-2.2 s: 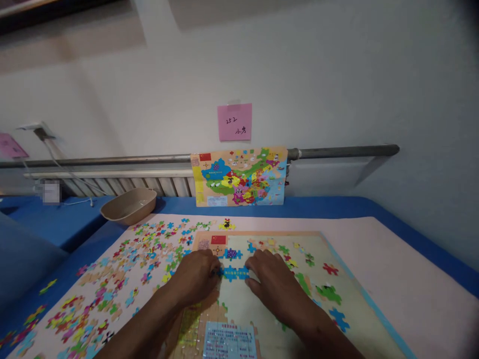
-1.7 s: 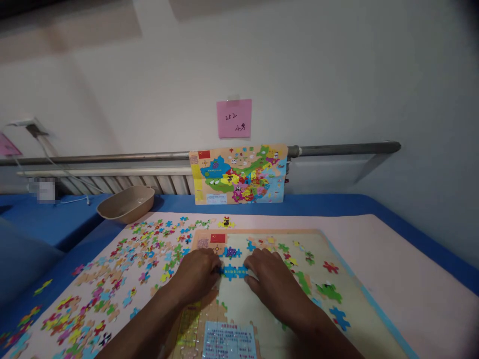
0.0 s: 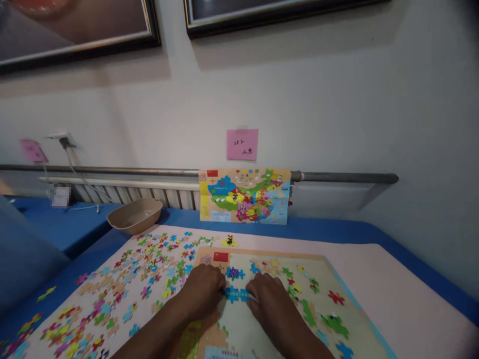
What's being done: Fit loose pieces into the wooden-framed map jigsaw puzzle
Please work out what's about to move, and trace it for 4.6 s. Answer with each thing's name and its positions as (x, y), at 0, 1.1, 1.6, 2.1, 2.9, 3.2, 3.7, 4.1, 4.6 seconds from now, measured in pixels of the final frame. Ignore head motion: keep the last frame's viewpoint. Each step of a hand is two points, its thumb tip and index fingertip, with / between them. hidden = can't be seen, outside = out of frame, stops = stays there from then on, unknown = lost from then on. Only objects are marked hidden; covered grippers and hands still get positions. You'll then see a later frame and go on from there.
left hand: (215, 294)/(219, 297) (213, 293)/(216, 296) (213, 294)/(215, 296) (216, 295)/(219, 294) (226, 299)/(225, 297) stops
right hand: (254, 300)/(249, 299) (253, 301)/(251, 300) (252, 302)/(250, 298) (250, 300)/(245, 302) (248, 304)/(245, 310) (249, 305)/(245, 310) (247, 304)/(245, 312) (247, 304)/(245, 310) (247, 303)/(244, 307)

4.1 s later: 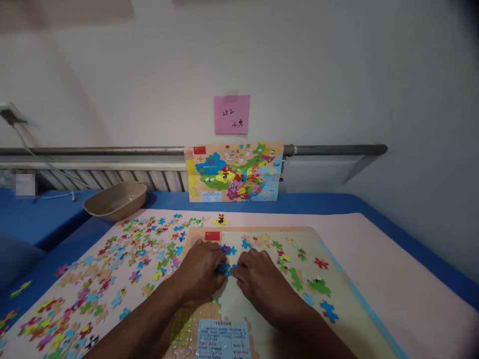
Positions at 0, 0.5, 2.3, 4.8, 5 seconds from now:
blue jigsaw piece: (225, 269) (224, 269) (221, 271) (209, 263) (214, 265)
blue jigsaw piece: hidden hidden (229, 276) (245, 257) (247, 255)
left hand: (219, 275)/(221, 270) (217, 276)/(220, 272) (215, 267)/(215, 269) (211, 260)/(211, 262) (212, 263)/(215, 262)
right hand: (238, 277)/(237, 283) (239, 276)/(236, 280) (229, 267)/(227, 263) (244, 246)/(239, 243) (248, 248)/(245, 246)

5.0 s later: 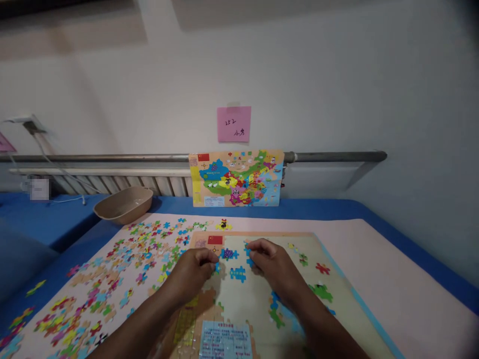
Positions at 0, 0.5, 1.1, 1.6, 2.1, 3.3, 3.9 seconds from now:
blue jigsaw piece: (217, 267) (222, 268) (223, 278) (230, 290) stops
blue jigsaw piece: (249, 258) (248, 266) (249, 261) (249, 262) (249, 263) (250, 269) (256, 280)
left hand: (215, 265)/(218, 265) (219, 267)/(222, 269) (215, 276)/(223, 278) (220, 286)/(229, 290) stops
right hand: (250, 251)/(247, 250) (249, 259)/(243, 257) (252, 259)/(245, 252) (252, 259)/(244, 252) (252, 258)/(247, 254) (254, 266)/(245, 263) (259, 274)/(254, 276)

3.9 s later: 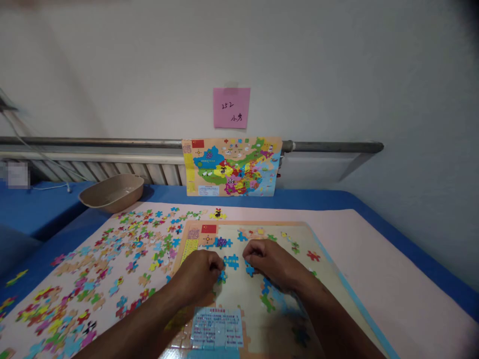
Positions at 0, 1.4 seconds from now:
blue jigsaw piece: (249, 267) (237, 275)
right hand: (252, 261)/(247, 264) (242, 283)/(239, 277)

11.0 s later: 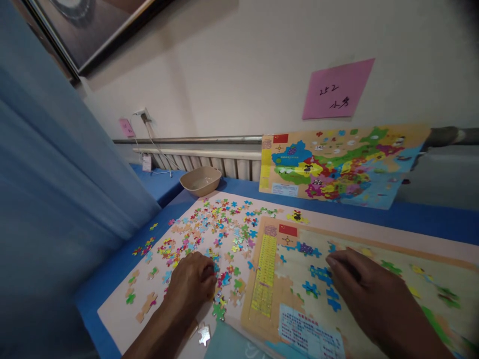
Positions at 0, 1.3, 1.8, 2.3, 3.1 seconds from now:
left hand: (206, 277)/(211, 274) (217, 283)/(219, 284) (211, 270)/(213, 273) (214, 271)/(215, 275) (216, 271)/(217, 271)
right hand: (329, 259)/(327, 265) (328, 260)/(325, 264) (331, 260)/(329, 265) (344, 256)/(341, 265) (344, 256)/(341, 265)

